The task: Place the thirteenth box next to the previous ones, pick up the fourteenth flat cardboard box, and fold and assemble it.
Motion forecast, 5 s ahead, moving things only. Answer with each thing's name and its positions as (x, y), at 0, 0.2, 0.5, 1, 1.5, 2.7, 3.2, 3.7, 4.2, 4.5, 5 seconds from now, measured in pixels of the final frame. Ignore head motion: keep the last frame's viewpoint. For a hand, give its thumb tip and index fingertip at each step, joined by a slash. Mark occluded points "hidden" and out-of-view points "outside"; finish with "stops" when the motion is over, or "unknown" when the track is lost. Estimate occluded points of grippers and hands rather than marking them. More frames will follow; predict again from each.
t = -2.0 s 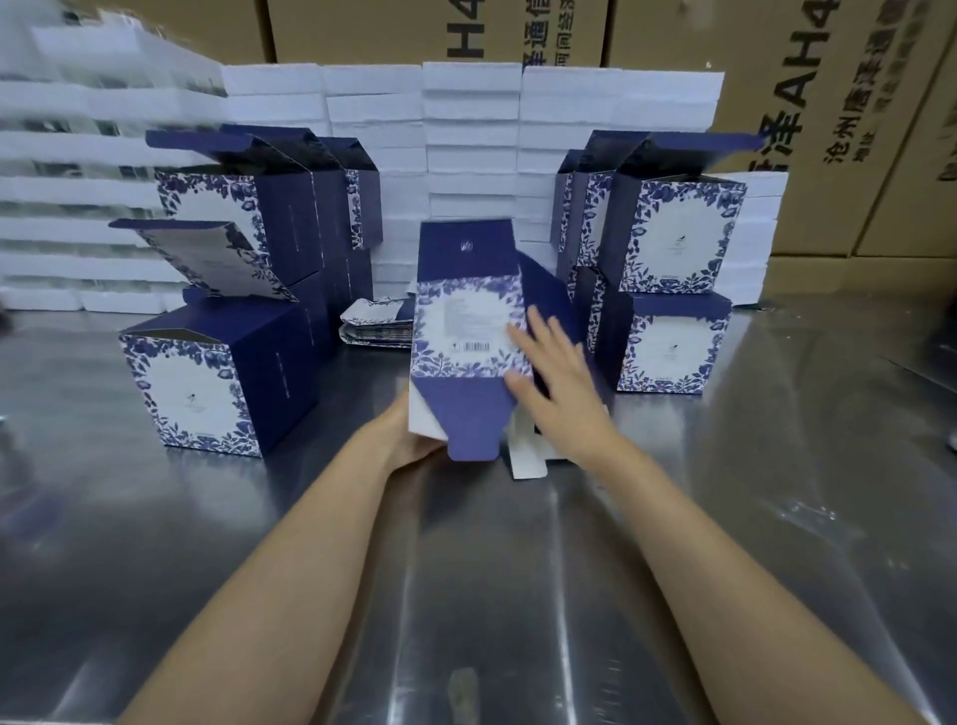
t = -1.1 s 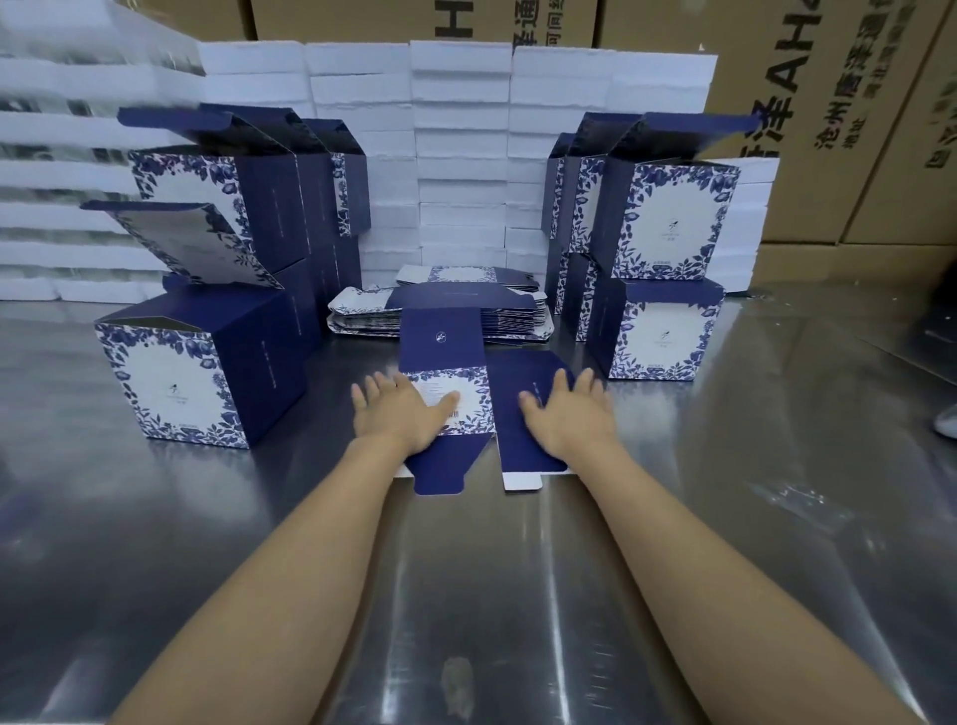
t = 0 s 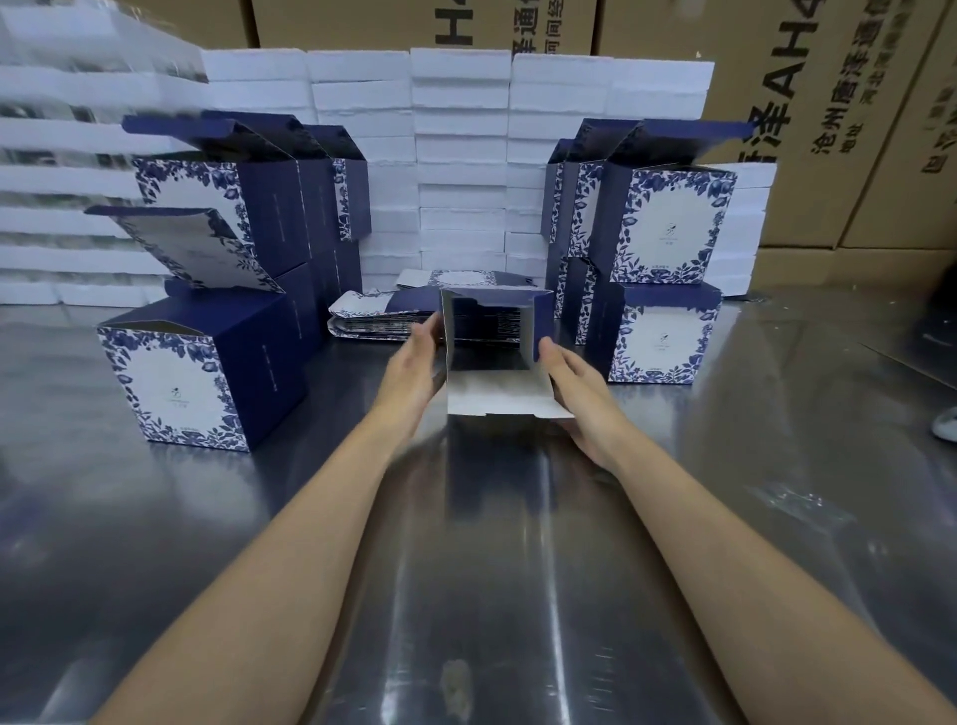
navy floral cardboard box: (495, 350) (495, 353) (497, 353) (509, 363) (501, 349) (478, 348) (463, 342) (467, 341) (505, 324) (484, 325) (504, 336)
left hand: (422, 313)/(443, 310) (473, 349)/(436, 314) (475, 363)/(444, 325) (493, 392)/(456, 329) (454, 327)/(448, 340) (432, 341)/(359, 301) (391, 319)/(400, 327) (406, 316)/(418, 310) (422, 296)/(452, 297) (465, 335)/(378, 287) (459, 340)/(427, 291)
right hand: (535, 341)/(534, 344) (529, 350)/(540, 338) (515, 365)/(542, 334) (549, 304)/(554, 329) (575, 295)/(591, 325) (545, 337)/(527, 279) (543, 342)/(517, 352) (550, 388)/(502, 310) (554, 331)/(582, 270) (543, 347)/(611, 253) (553, 311)/(534, 287)

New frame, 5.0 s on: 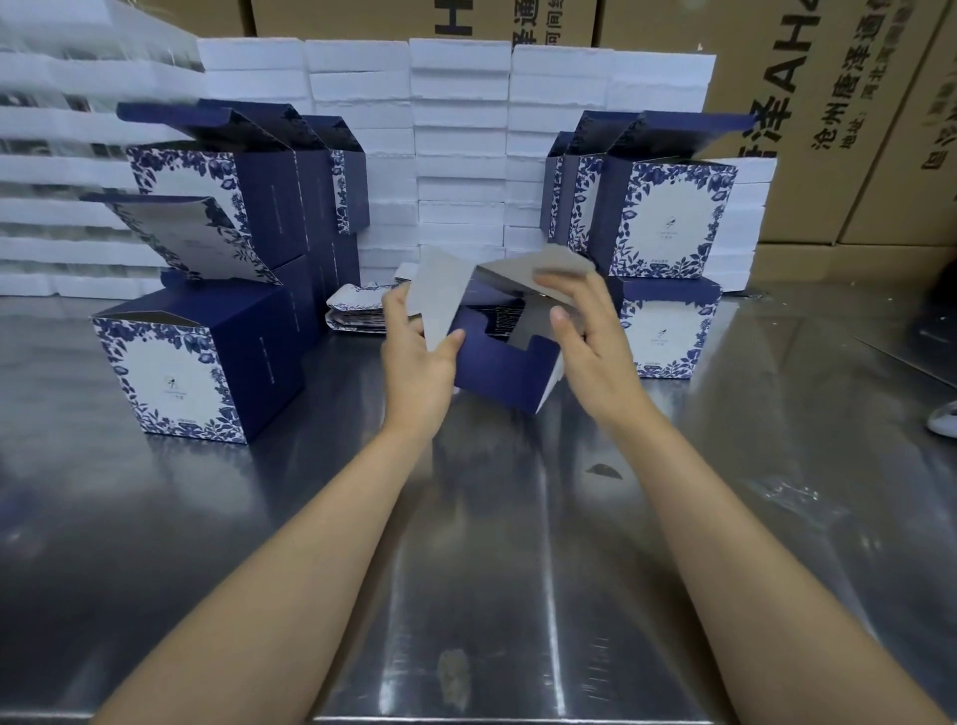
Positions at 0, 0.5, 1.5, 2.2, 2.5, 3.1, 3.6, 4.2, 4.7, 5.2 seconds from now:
navy floral cardboard box: (502, 329) (519, 328) (525, 331) (540, 334) (519, 339) (505, 342) (522, 329) (499, 354) (495, 360) (500, 363)
left hand: (457, 333)/(425, 284) (509, 408)/(488, 300) (515, 395)/(481, 300) (531, 399)/(489, 282) (513, 358)/(450, 276) (417, 345)/(416, 350) (437, 343)/(404, 310) (458, 309)/(452, 279) (448, 321)/(441, 311) (435, 313)/(436, 326)
right hand: (552, 305)/(532, 280) (587, 321)/(546, 268) (539, 321)/(554, 274) (598, 291)/(604, 258) (585, 293)/(563, 298) (548, 380)/(564, 351) (573, 330)/(578, 314) (574, 313)/(550, 299) (545, 306)/(545, 289) (549, 313)/(560, 315)

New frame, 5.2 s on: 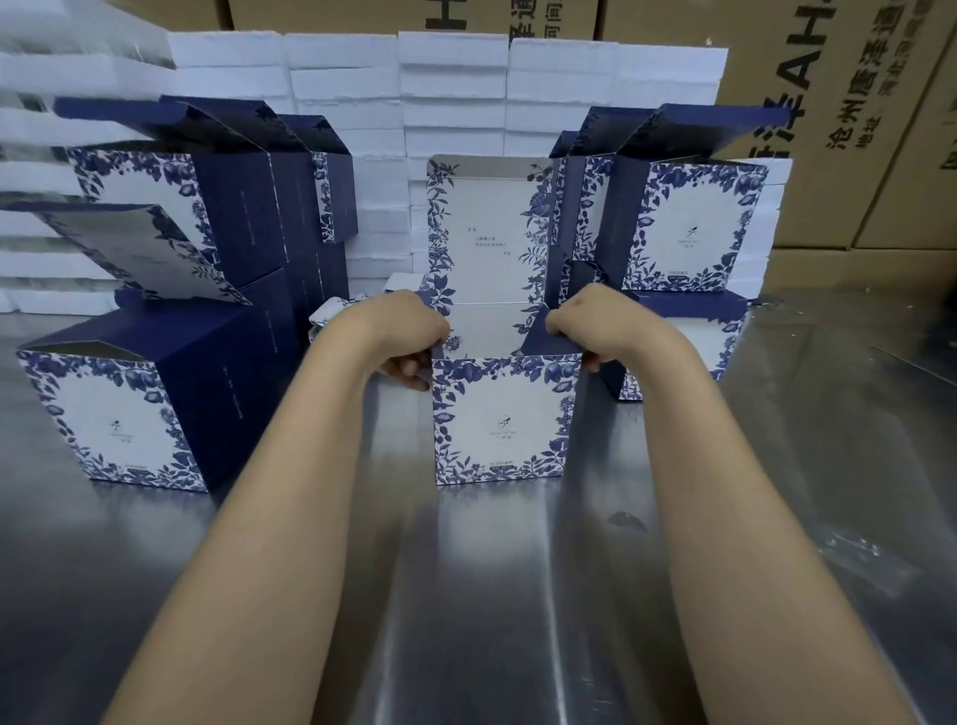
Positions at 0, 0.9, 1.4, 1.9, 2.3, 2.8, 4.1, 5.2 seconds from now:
navy floral cardboard box: (502, 393) (489, 398) (495, 400) (488, 391) (490, 392) (484, 393) (504, 407) (490, 367)
left hand: (427, 336)/(429, 352) (436, 301)/(420, 330) (459, 348)/(415, 365) (435, 340)/(412, 352) (449, 319)/(406, 347) (443, 307)/(382, 356) (471, 307)/(459, 317) (477, 267)/(484, 272)
right hand: (558, 334)/(571, 337) (540, 306)/(569, 324) (527, 345)/(562, 359) (537, 343)/(570, 337) (523, 317)/(569, 334) (529, 290)/(567, 319) (483, 313)/(482, 314) (509, 269)/(500, 275)

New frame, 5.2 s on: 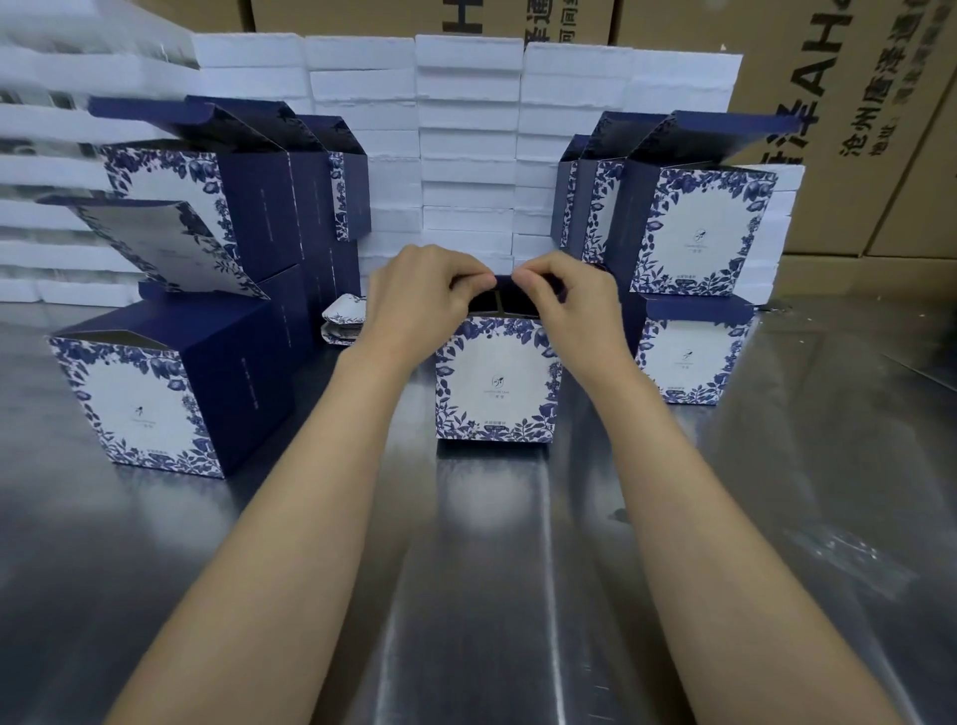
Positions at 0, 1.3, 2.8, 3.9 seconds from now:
navy floral cardboard box: (498, 365) (509, 366) (462, 291) (496, 277)
left hand: (488, 267)/(495, 272) (467, 258)/(465, 249) (415, 257)/(432, 285) (449, 234)/(469, 219)
right hand: (519, 270)/(510, 276) (547, 246)/(543, 258) (508, 310)/(517, 299) (534, 278)/(519, 312)

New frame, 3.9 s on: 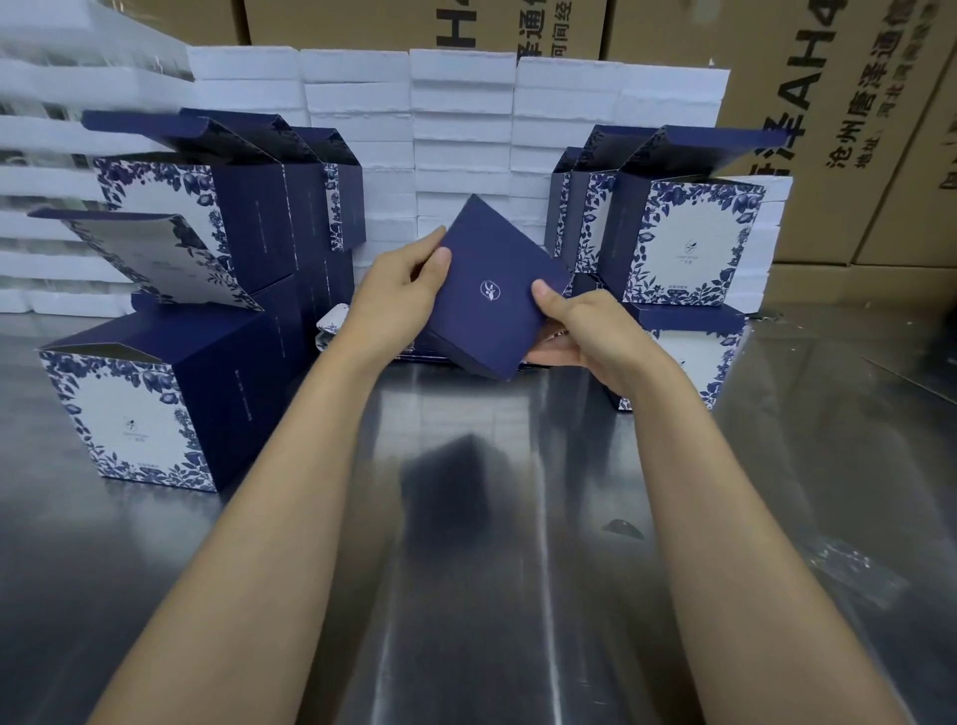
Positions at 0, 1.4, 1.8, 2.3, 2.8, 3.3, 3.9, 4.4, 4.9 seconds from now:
navy floral cardboard box: (490, 288) (472, 378) (478, 367) (475, 370) (472, 371) (477, 367) (477, 365) (479, 369) (485, 369)
left hand: (444, 246)/(463, 232) (438, 305)/(448, 309) (463, 324)/(465, 302) (465, 324)/(475, 315) (487, 326)/(489, 309) (467, 292)/(462, 271) (449, 308)/(470, 307) (500, 320)/(493, 323) (482, 319)/(443, 299)
right hand: (528, 289)/(514, 323) (466, 326)/(473, 330) (508, 325)/(502, 314) (504, 327)/(497, 325) (506, 332)/(504, 318) (530, 315)/(518, 303) (517, 321)/(500, 321) (516, 324)/(512, 333) (517, 320)/(512, 325)

